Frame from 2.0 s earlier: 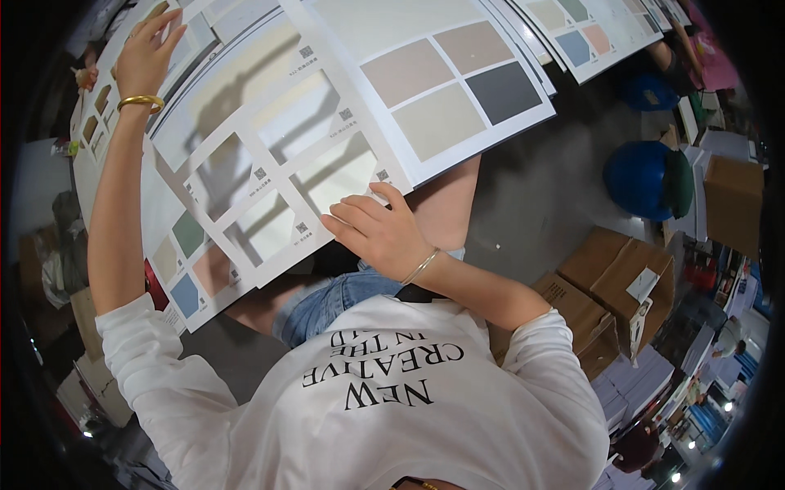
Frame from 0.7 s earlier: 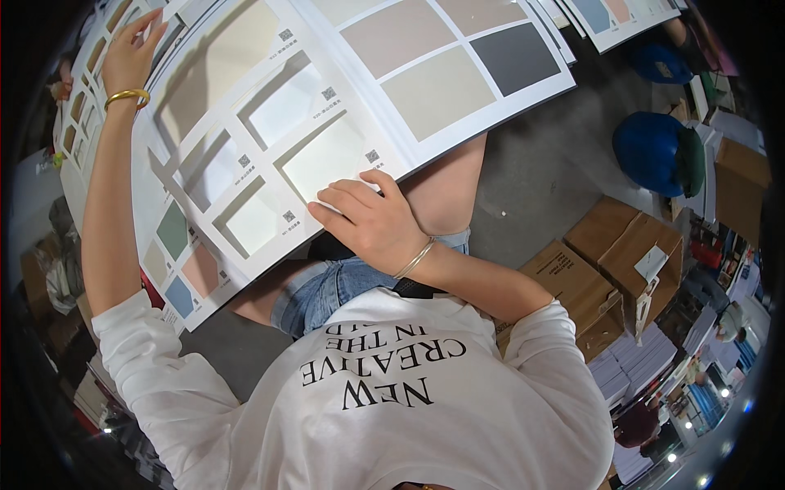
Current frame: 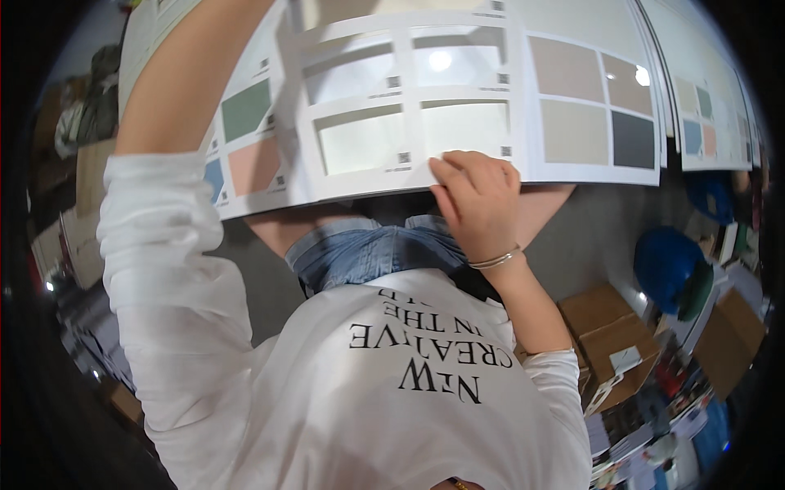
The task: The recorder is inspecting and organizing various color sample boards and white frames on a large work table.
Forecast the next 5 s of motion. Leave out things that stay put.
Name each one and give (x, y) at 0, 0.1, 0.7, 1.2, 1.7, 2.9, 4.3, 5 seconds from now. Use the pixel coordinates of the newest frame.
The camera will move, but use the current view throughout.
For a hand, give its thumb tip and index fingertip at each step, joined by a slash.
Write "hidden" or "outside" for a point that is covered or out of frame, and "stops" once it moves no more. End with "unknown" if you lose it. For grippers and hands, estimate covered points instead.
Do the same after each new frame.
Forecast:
white cut-out frame sheet with QR codes: (402, 43) (393, 44) (389, 42) (388, 44) (389, 49) (390, 56) (395, 45) (396, 48)
right hand: (438, 188)/(435, 163) (442, 187)/(438, 163) (448, 184)/(442, 162) (448, 186)/(441, 164) (447, 188)/(440, 164) (478, 187)/(479, 178) (407, 89)/(408, 47) (406, 87)/(413, 46)

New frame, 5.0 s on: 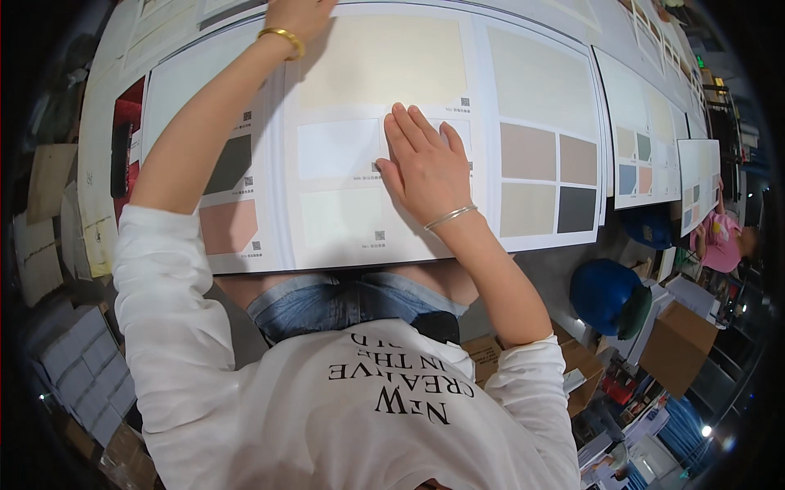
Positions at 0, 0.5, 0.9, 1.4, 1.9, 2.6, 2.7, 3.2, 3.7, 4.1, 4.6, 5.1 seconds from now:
left hand: outside (271, 35)/(282, 9) (277, 38)/(291, 8) (285, 40)/(298, 19) (281, 37)/(293, 16) (281, 31)/(293, 11) (294, 32)/(298, 14) (291, 36)/(300, 19) (290, 32)/(302, 17) (281, 29)/(295, 10) (282, 29)/(299, 11) (284, 37)/(302, 18)
right hand: (383, 159)/(394, 118) (321, 183)/(310, 136) (297, 48)/(305, 18) (387, 39)/(406, 5) (446, 63)/(450, 27) (419, 289)/(446, 223) (368, 304)/(376, 234) (295, 168)/(297, 106) (298, 153)/(299, 94) (330, 301)/(328, 235) (446, 257)/(488, 207) (441, 40)/(470, 12)

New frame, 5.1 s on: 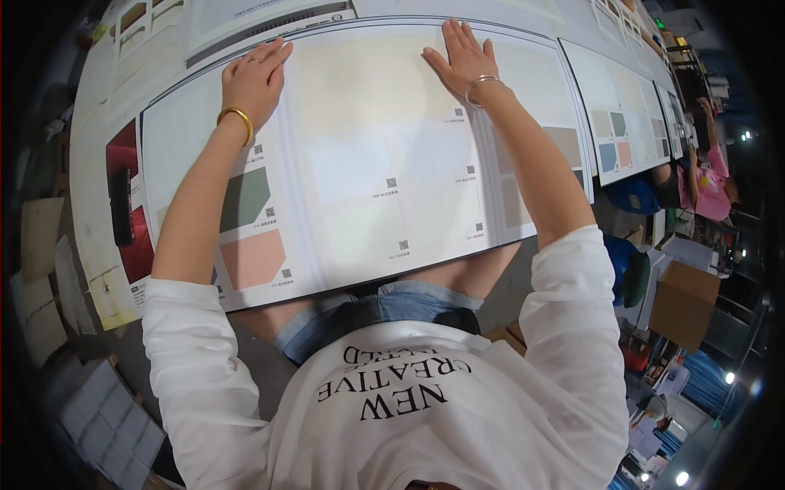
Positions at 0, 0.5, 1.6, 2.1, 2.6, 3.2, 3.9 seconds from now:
white cut-out frame sheet with QR codes: (386, 137) (386, 137) (390, 132) (399, 132) (391, 141) (592, 106) (616, 97)
tri-fold color sample board: (378, 138) (378, 138) (378, 134) (387, 134) (381, 143) (586, 105) (612, 98)
left hand: (274, 68)/(288, 47) (274, 65)/(287, 45) (326, 298)/(331, 269) (177, 315)/(172, 306) (163, 301)/(178, 292) (434, 175)/(434, 169) (304, 248)/(308, 223)
right hand: (423, 55)/(445, 24) (437, 115)/(454, 72) (494, 207)/(488, 225) (509, 222)/(497, 234) (541, 215)/(545, 207) (672, 163)/(684, 175) (579, 157)/(570, 157)

